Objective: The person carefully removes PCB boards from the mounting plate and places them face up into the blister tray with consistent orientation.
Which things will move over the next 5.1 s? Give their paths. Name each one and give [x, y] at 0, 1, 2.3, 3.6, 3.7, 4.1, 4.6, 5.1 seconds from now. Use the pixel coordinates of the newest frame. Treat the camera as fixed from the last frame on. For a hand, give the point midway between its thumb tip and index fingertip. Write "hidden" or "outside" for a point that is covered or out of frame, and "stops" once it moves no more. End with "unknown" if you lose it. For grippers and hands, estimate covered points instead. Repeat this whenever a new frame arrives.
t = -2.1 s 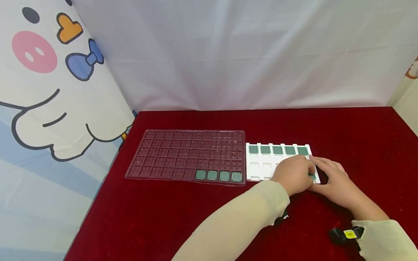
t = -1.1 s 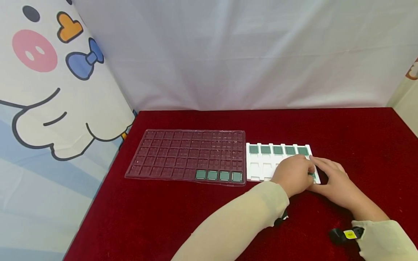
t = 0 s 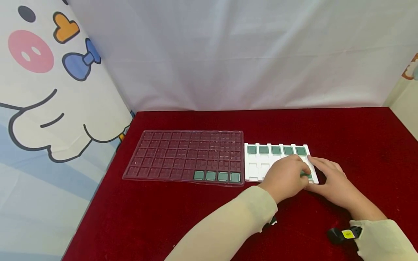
small green square PCB: [306, 174] [300, 176] [285, 180] [247, 172] [244, 171] [232, 170] [222, 169] [214, 168]
left hand: [299, 173] [294, 175] [279, 179] [244, 173] [241, 172] [230, 170] [221, 169] [213, 168]

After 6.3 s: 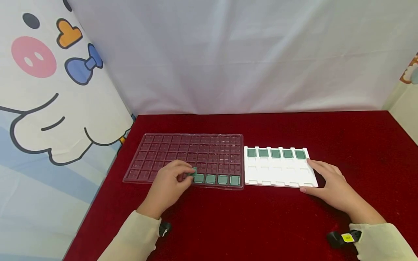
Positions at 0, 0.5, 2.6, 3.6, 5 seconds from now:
left hand: [192, 172] [190, 172] [188, 176] [195, 173] [228, 153]

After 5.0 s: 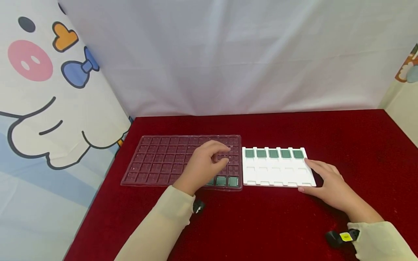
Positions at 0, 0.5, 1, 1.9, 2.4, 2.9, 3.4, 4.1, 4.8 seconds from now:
left hand: [226, 154] [238, 148] [248, 147] [251, 148] [249, 151] stops

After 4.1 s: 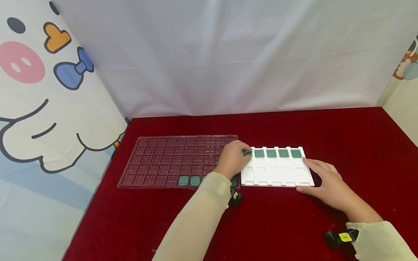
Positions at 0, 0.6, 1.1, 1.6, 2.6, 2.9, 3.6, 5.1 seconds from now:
small green square PCB: [247, 153] [247, 153] [248, 153] [249, 152] [238, 158] [236, 163] [231, 169] [231, 171]
left hand: [246, 152] [246, 152] [246, 152] [247, 152] [238, 157] [235, 160] [230, 166] [230, 169]

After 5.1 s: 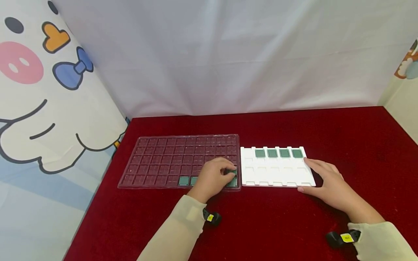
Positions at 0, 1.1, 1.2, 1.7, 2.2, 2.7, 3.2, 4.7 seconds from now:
left hand: [231, 169] [231, 168] [231, 168] [231, 167] [235, 165] [241, 161] [251, 156] [258, 148]

